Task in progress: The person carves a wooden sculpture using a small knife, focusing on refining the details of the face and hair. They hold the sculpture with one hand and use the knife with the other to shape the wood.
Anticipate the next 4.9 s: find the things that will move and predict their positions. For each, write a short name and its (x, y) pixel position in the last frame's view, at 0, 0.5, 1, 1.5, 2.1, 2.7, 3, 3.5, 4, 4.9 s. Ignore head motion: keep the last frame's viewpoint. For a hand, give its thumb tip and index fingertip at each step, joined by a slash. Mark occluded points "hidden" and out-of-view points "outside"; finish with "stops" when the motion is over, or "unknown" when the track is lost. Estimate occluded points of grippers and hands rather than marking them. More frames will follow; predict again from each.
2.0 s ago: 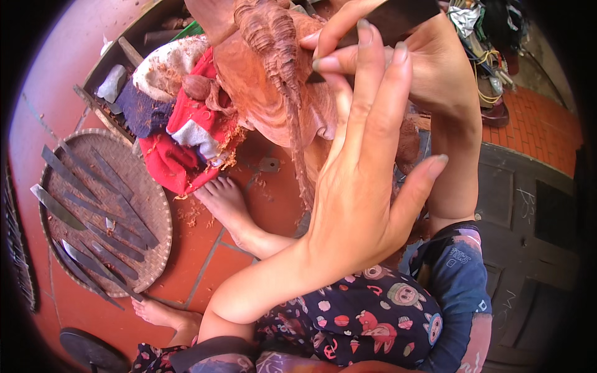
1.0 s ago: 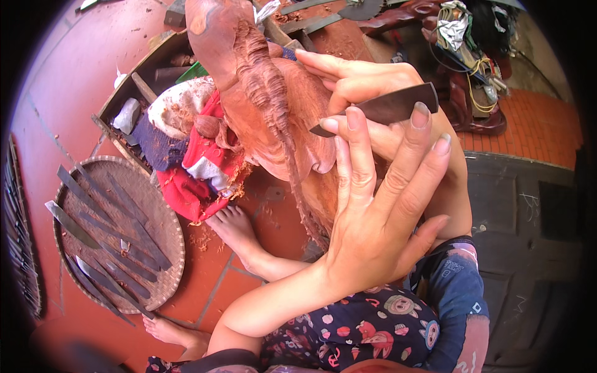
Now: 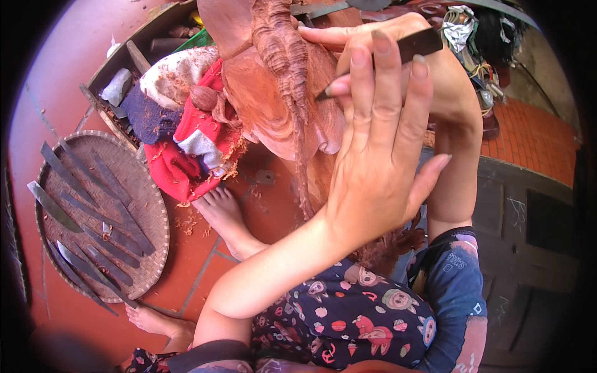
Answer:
dark steel carving knife: (392, 56) (393, 81) (380, 58) (359, 52) (371, 70) (385, 67) (396, 83) (388, 117) (377, 107) (384, 76)
left hand: (433, 161)/(421, 62) (427, 179)/(410, 78) (431, 169)/(397, 56) (427, 163)/(381, 53) (426, 171)/(381, 57) (424, 168)/(387, 53) (421, 175)/(396, 62) (407, 224)/(427, 159) (405, 186)/(409, 99) (415, 163)/(406, 53)
right hand: (341, 92)/(344, 86) (337, 108)/(309, 66) (341, 87)/(332, 69) (325, 74)/(344, 65) (337, 77)/(337, 70) (337, 82)/(319, 58) (343, 87)/(328, 62) (343, 104)/(344, 87) (335, 115)/(327, 86) (334, 87)/(324, 64)

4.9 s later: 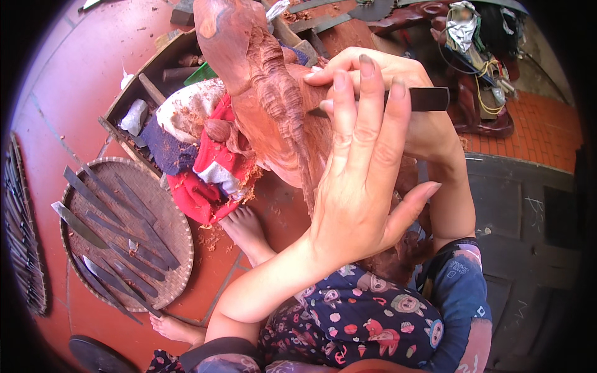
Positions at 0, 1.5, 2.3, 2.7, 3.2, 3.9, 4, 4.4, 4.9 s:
dark steel carving knife: (384, 101) (385, 94) (385, 96) (402, 120) (410, 93) (371, 169) (375, 153) (389, 119) (391, 152)
left hand: (418, 183)/(398, 84) (439, 180)/(401, 89) (444, 188)/(385, 84) (436, 208)/(387, 98) (436, 203)/(412, 94) (411, 231)/(395, 154) (413, 221)/(393, 141) (421, 204)/(398, 110) (414, 214)/(386, 116)
right hand: (337, 117)/(327, 94) (350, 121)/(336, 101) (351, 125)/(344, 103) (352, 128)/(342, 106) (353, 112)/(347, 92) (340, 157)/(334, 130) (340, 152)/(337, 129) (342, 134)/(335, 109) (339, 141)/(337, 113)

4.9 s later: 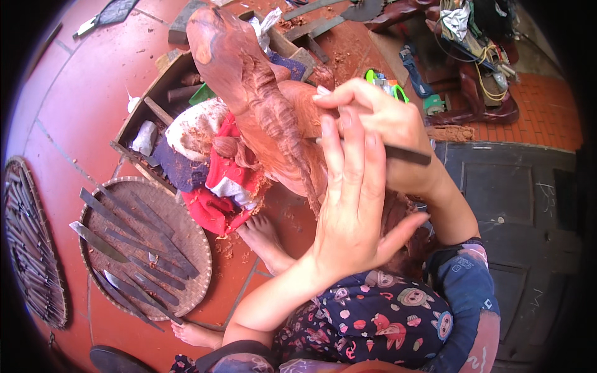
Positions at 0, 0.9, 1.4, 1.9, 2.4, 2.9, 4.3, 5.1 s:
dark steel carving knife: (387, 152) (393, 127) (402, 122) (388, 127) (377, 133) (404, 114) (341, 125) (365, 112)
left hand: (417, 210)/(376, 121) (419, 202)/(371, 103) (423, 196)/(391, 99) (428, 218)/(421, 145) (419, 197)/(376, 120) (445, 215)/(445, 141) (446, 206)/(416, 128) (450, 212)/(405, 123)
right hand: (336, 146)/(331, 119) (334, 138)/(330, 117) (342, 128)/(341, 107) (342, 135)/(341, 118) (335, 143)/(327, 122) (362, 128)/(362, 112) (335, 144)/(333, 131) (341, 141)/(342, 129)

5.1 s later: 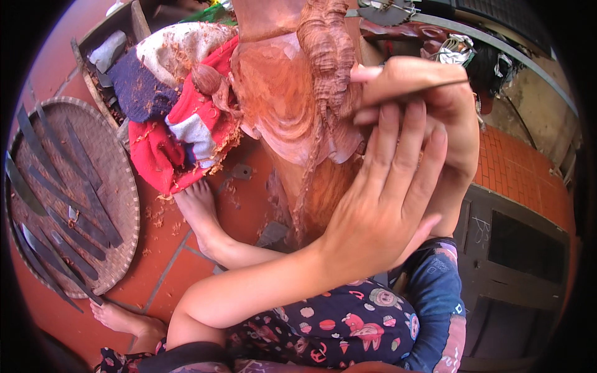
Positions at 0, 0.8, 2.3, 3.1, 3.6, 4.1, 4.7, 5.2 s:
dark steel carving knife: (407, 97) (413, 79) (377, 86) (384, 79) (445, 88) (406, 77) (409, 105) (414, 79)
left hand: (431, 217)/(436, 122) (428, 202)/(435, 112) (416, 212)/(419, 116) (414, 212)/(422, 109) (411, 238)/(452, 178) (430, 195)/(454, 114) (416, 197)/(432, 126) (416, 199)/(430, 121)
right hand: (378, 113)/(364, 104) (363, 113)/(355, 78) (350, 115)/(343, 91) (352, 101)/(355, 85) (404, 105)/(413, 82) (360, 106)/(354, 80) (372, 114)/(361, 106) (376, 103)/(360, 91)

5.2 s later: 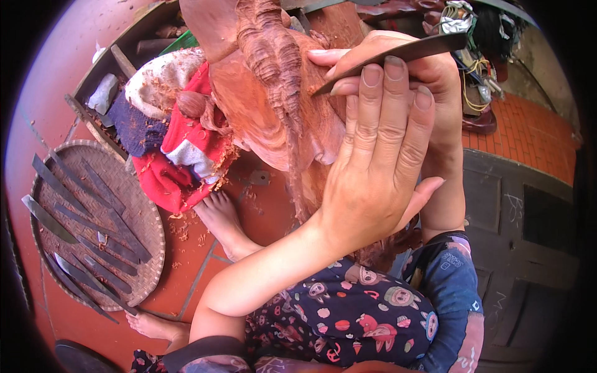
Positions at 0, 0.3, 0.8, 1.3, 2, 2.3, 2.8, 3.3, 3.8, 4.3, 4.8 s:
dark steel carving knife: (392, 56) (392, 53) (378, 52) (374, 70) (362, 40) (432, 47) (390, 116) (382, 65) (382, 66) (378, 85) (442, 62)
left hand: (428, 189)/(422, 100) (428, 186)/(421, 92) (419, 192)/(417, 97) (416, 190)/(419, 93) (417, 174)/(416, 72) (428, 197)/(450, 102) (414, 207)/(434, 132) (418, 169)/(429, 74) (417, 166)/(415, 56) (417, 183)/(410, 73) (380, 267)/(393, 233)
right hand: (353, 93)/(337, 83) (361, 87)/(337, 84) (348, 99)/(334, 77) (352, 84)/(327, 69) (345, 78)/(326, 64) (398, 68)/(381, 43) (347, 120)/(344, 94) (338, 94)/(327, 73) (341, 91)/(329, 59) (340, 97)/(330, 65) (409, 66)/(398, 46)

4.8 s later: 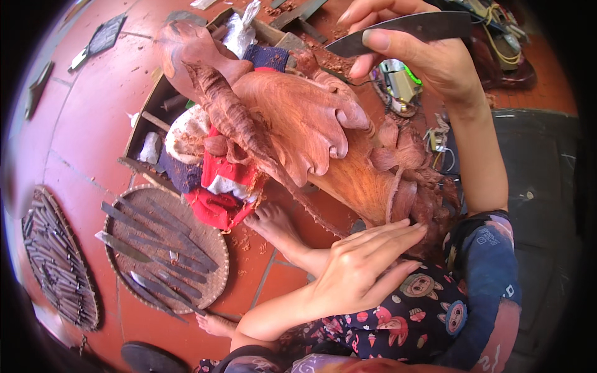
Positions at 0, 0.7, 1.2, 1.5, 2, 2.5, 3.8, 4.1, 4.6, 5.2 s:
dark steel carving knife: (401, 30) (346, 56) (359, 65) (374, 78) (407, 124) (370, 146) (359, 157) (365, 146) (375, 159) (369, 161)
left hand: (408, 264)/(418, 228) (335, 227)/(330, 203) (342, 225)/(330, 197) (355, 230)/(335, 194) (356, 234)/(351, 203) (362, 200)/(336, 153) (368, 197)/(343, 135) (374, 198)/(347, 133) (375, 199)/(337, 136) (376, 201)/(345, 141)
right hand: (367, 53)/(348, 38) (324, 95)/(302, 88) (333, 100)/(316, 96) (336, 120)/(310, 116) (368, 152)/(355, 134) (343, 142)/(328, 127) (338, 154)/(329, 142) (343, 147)/(335, 142) (350, 149)/(337, 152) (350, 153)/(335, 158)

